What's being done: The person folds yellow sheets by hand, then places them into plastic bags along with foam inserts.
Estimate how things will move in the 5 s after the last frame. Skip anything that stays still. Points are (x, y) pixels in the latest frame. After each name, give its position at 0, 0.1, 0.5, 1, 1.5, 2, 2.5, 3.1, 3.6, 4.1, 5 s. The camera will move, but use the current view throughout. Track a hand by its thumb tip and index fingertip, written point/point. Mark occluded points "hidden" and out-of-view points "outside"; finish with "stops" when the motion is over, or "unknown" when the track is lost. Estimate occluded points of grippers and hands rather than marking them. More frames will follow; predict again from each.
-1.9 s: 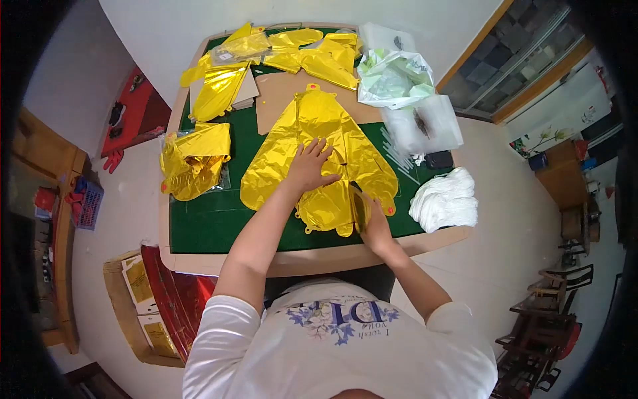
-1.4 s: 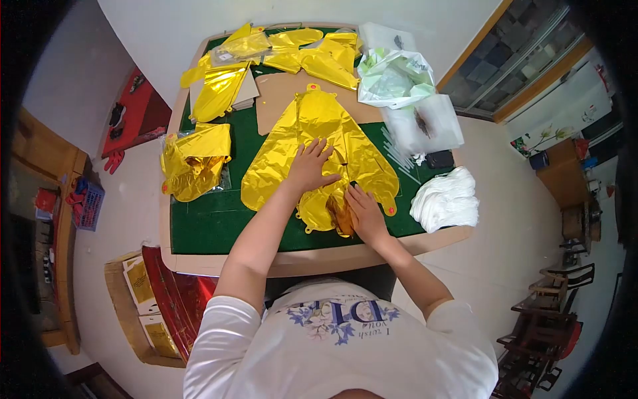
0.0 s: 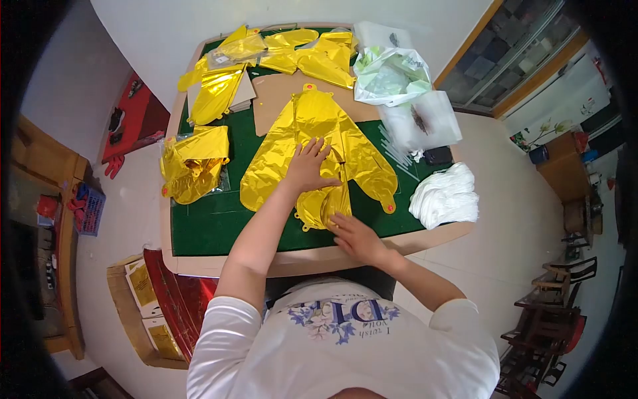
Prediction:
right hand: (338, 238)/(331, 225) (341, 248)/(335, 237) (381, 168)/(389, 161) (380, 153)/(381, 151) (365, 141)/(362, 130) (348, 151)/(347, 138) (360, 187)/(351, 174) (359, 189)/(348, 172) (364, 196)/(352, 179) (356, 193)/(345, 176) (350, 180)/(344, 162)

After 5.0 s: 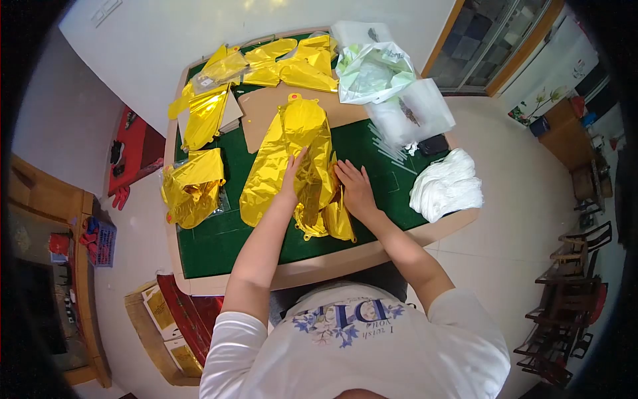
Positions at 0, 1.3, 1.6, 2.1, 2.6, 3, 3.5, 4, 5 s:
left hand: (319, 174)/(317, 151) (315, 178)/(315, 152) (298, 168)/(303, 142) (335, 195)/(330, 174) stops
right hand: (346, 184)/(337, 167) (338, 177)/(335, 162) (339, 179)/(336, 163) (339, 181)/(336, 164) (330, 154)/(326, 138) (324, 142)/(322, 128) (327, 128)/(326, 114) (335, 170)/(329, 153) (337, 175)/(332, 160)

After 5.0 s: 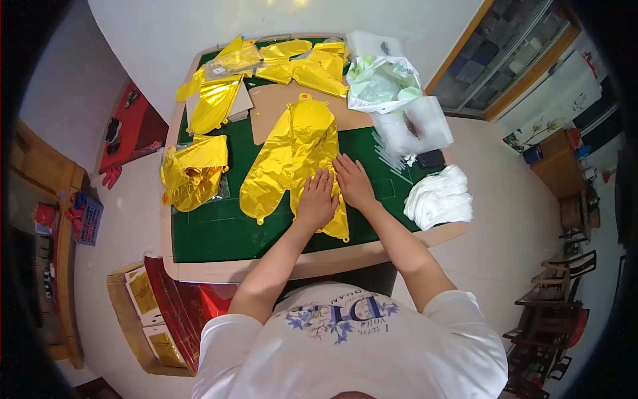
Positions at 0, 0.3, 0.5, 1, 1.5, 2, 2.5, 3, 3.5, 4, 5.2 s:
right hand: (339, 176)/(335, 161) (338, 175)/(336, 161) (339, 176)/(335, 161) (339, 176)/(335, 160) (344, 207)/(340, 186) (331, 146)/(331, 130) (336, 175)/(333, 155) (336, 177)/(333, 157) (328, 179)/(324, 160) stops

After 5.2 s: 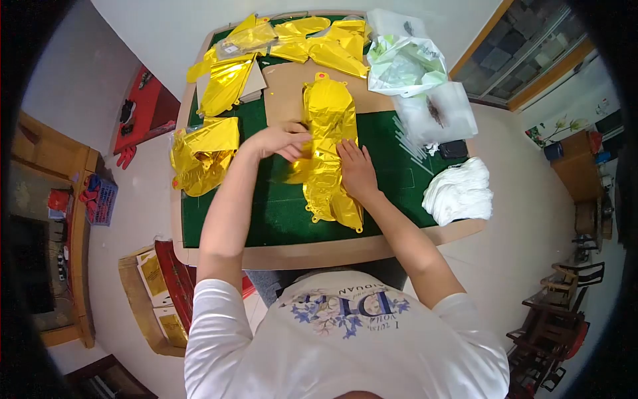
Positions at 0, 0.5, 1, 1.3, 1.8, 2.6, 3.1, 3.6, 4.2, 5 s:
left hand: (305, 138)/(303, 137) (320, 169)/(317, 149) unknown
right hand: (346, 165)/(341, 145) (334, 177)/(344, 142) (336, 185)/(345, 140) (336, 185)/(346, 140) unknown

